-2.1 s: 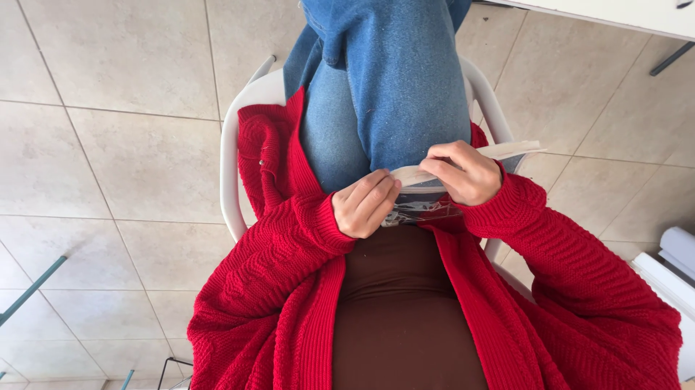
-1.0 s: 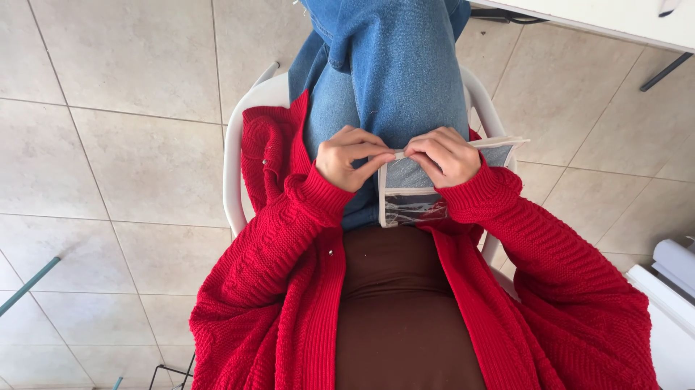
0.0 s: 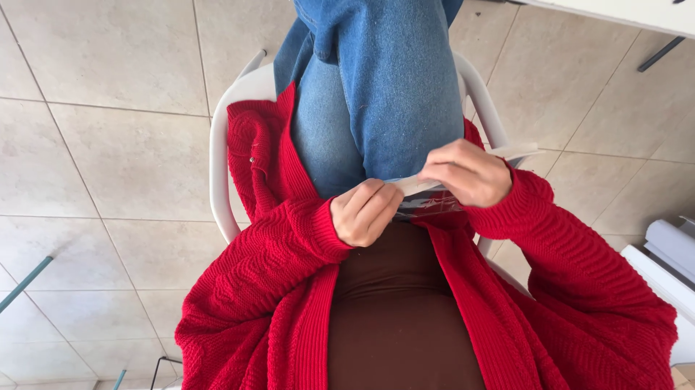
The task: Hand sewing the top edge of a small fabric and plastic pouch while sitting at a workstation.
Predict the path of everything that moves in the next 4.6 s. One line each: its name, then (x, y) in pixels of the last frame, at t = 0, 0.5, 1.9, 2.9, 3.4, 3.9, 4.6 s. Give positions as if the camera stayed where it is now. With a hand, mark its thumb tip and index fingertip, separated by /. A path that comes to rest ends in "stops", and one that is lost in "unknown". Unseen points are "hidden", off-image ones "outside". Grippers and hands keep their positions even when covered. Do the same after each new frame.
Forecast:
grey fabric and clear plastic pouch: (437, 197) (437, 190) (438, 197) (438, 193) (445, 177) (437, 174) (440, 171)
left hand: (389, 197)/(401, 192) (387, 202)/(404, 199) (404, 187)/(409, 186) (403, 178)/(402, 180) (398, 162)/(397, 162) (375, 145)/(371, 141) (377, 142)/(372, 141)
right hand: (424, 167)/(418, 175) (430, 172)/(423, 185) (419, 175)/(414, 182) (410, 180)/(413, 179) (402, 212)/(402, 214) (407, 149)/(408, 149) (407, 150)/(407, 154)

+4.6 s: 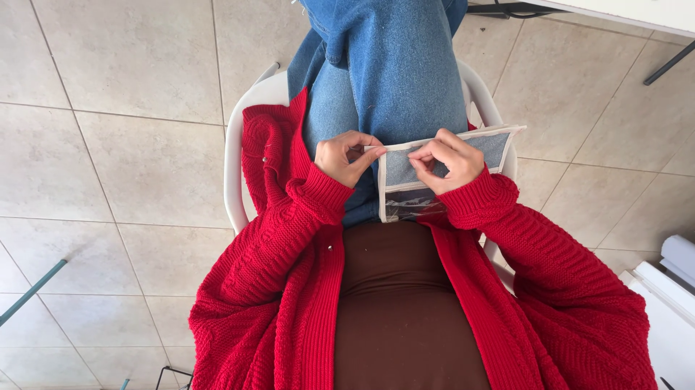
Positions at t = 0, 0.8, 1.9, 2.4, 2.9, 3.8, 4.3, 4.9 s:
grey fabric and clear plastic pouch: (443, 175) (442, 172) (437, 188) (440, 192) (437, 189) (439, 189) (431, 186) (431, 186)
black thread snips: hidden hidden hidden hidden hidden (421, 136) (633, 53) outside
left hand: (383, 148)/(378, 147) (383, 173)/(389, 169) (392, 169)/(396, 169) (393, 155)/(388, 153) (388, 150)/(390, 145) (390, 145)/(393, 141) (491, 90)/(528, 78) outside
right hand: (411, 154)/(412, 158) (403, 170)/(403, 174) (391, 142)/(393, 144) (385, 139)/(386, 137) outside (416, 156)/(421, 147) (621, 74)/(667, 33) (614, 25)/outside

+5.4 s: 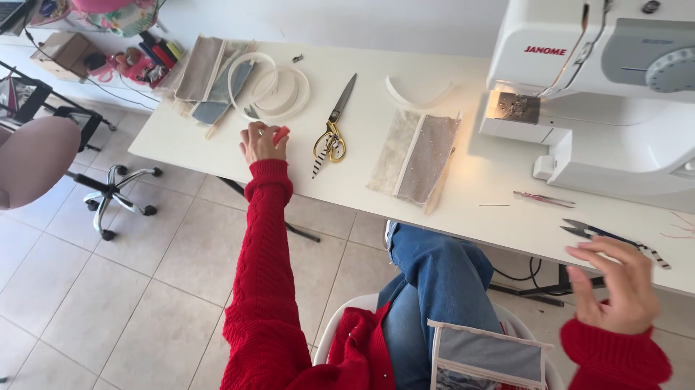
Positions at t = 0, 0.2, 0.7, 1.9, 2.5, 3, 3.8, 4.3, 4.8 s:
black thread snips: (596, 234) (596, 234) (596, 234) (596, 234) (596, 234) (596, 234) (596, 234) (625, 237) (563, 258)
red thread spool: (280, 135) (353, 169) (504, 299) (516, 294) (577, 270) (578, 231) (572, 237) (599, 237) (599, 237)
left hand: (287, 136)/(280, 131) (361, 174)/(351, 165) (496, 304)/(485, 287) (503, 331)/(501, 287) (271, 250)/(282, 248) (233, 209)/(240, 191) (540, 227)/(537, 227) (542, 233)/(544, 219) (544, 234)/(547, 233)
right hand: (567, 264)/(576, 256) (504, 260)/(500, 239) (487, 305)/(494, 289) (529, 301)/(522, 281) (594, 276)/(590, 269) (597, 233)/(589, 222) (579, 243)/(590, 232) (643, 236)/(642, 230) (573, 254)/(594, 256)

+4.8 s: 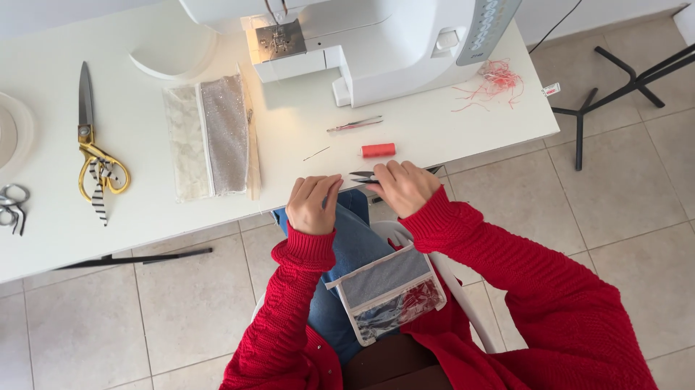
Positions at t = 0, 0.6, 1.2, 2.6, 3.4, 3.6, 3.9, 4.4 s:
black thread snips: (376, 178) (437, 118) (463, 124) stops
hand sewing needle: (316, 154) (329, 164) (342, 175) (361, 282) (354, 304) stops
left hand: (338, 178)/(338, 176) (334, 175)/(334, 180) (345, 202)/(344, 203) (344, 284)/(342, 279) (354, 307)/(352, 299) stops
right hand: (372, 178)/(385, 171) (425, 122)/(436, 108) (345, 181)/(348, 173) (372, 285)/(374, 293) (365, 316)/(371, 313) stops

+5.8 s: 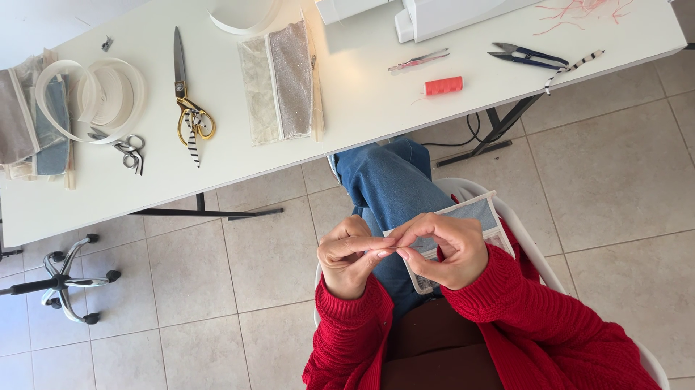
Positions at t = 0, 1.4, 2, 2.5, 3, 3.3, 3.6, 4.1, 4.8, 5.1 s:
hand sewing needle: (395, 247) (398, 250) (399, 248) (398, 247) (389, 219) (415, 198) (495, 170) (572, 145) hidden hidden
length of red thread: hidden hidden hidden hidden (376, 223) (371, 215) (386, 207) (396, 206) (366, 229) (372, 242)
left hand: (391, 250)/(387, 240) (393, 253)/(390, 244) (397, 252)/(392, 241) (395, 246)/(391, 240) (349, 220)/(350, 218) (315, 217)/(314, 219) (288, 221)/(285, 223) (283, 222)/(279, 224) (349, 234)/(349, 233) (354, 246)/(357, 243)
right hand: (399, 248)/(405, 247) (402, 250)/(407, 250) (404, 247)/(407, 248) (404, 241)/(406, 245) (397, 212)/(398, 216) (425, 182)/(428, 182) (501, 175)/(502, 173) (572, 155)/(574, 156) (392, 254)/(383, 222) (376, 253)/(387, 265)

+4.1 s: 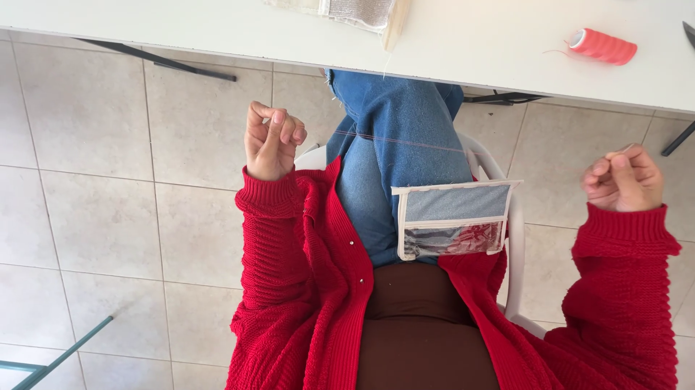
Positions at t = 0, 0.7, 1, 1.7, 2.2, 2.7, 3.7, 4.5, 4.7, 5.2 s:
length of red thread: (424, 146) (408, 174) (417, 196) (442, 198) (454, 197) (454, 203) (445, 203) (447, 202) (453, 206) (463, 214)
left hand: (279, 117)/(274, 117) (385, 174)/(387, 172) (392, 192)/(395, 190) (426, 209)/(436, 184) (433, 211)/(444, 192) (434, 212)/(426, 197) (416, 217)/(427, 199) (419, 221)/(423, 190) (427, 218)/(433, 192) (439, 216)/(441, 205)
right hand: (618, 158)/(621, 160) (422, 210)/(428, 170) (421, 212)/(424, 227) (456, 200)/(458, 223) (471, 192)/(471, 220) (471, 196)/(473, 223) (478, 199)/(484, 226) (484, 206)/(488, 234) (485, 210)/(490, 238) (494, 218)/(497, 246)

